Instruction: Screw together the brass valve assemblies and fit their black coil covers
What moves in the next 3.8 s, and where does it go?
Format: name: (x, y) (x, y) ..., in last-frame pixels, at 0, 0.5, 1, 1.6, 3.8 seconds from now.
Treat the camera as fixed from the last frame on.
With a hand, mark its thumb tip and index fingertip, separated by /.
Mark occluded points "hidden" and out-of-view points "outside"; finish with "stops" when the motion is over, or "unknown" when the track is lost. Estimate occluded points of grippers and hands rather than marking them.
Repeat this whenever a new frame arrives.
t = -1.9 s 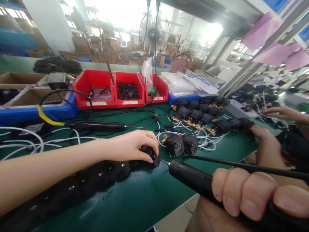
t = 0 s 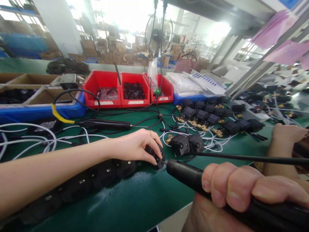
black electric screwdriver: (203, 182) hidden hidden (186, 191) hidden
brass valve with black cover: (155, 155) (169, 148) stops
brass valve with black cover: (125, 166) (125, 166) (128, 166) (146, 160) (149, 159)
brass valve with black cover: (104, 174) (104, 174) (104, 174) (104, 174) (120, 173)
left hand: (157, 167)/(162, 162) (168, 155)/(174, 151) (122, 171)/(142, 161) (142, 168)/(150, 165) (116, 182)/(131, 166)

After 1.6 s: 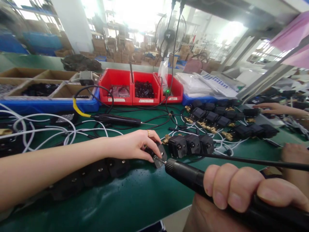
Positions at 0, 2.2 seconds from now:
brass valve with black cover: (119, 166) (132, 165)
left hand: (153, 162)/(161, 160) (129, 172)/(143, 159)

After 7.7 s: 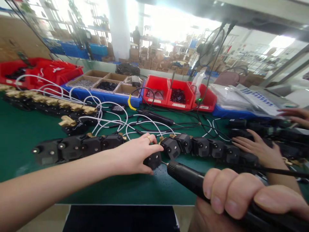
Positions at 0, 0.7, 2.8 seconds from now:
brass valve with black cover: (153, 159) (153, 157) (164, 153)
brass valve with black cover: (112, 142) (112, 142) (135, 169)
left hand: (150, 174)/(163, 152) (150, 165)/(159, 161) (136, 175)/(148, 161)

